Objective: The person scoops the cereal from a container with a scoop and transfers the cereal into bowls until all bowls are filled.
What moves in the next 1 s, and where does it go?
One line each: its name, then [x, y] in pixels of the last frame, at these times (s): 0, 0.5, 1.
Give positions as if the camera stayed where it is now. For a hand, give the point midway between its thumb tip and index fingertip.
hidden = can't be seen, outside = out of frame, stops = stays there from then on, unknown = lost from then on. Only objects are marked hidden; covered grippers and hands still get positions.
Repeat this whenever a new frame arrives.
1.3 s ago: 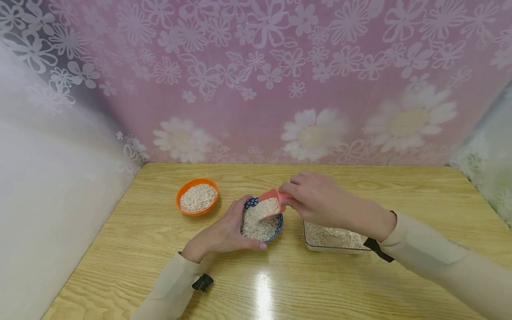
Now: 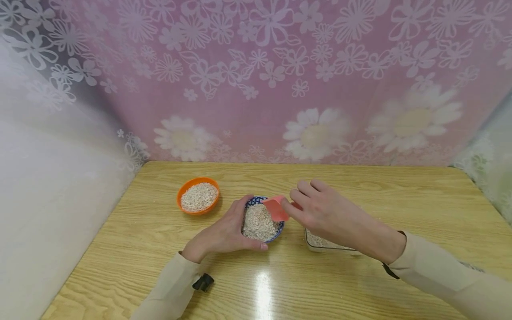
pink plastic scoop: [278, 209] [286, 211] [322, 205]
right hand: [299, 204] [305, 209] [345, 207]

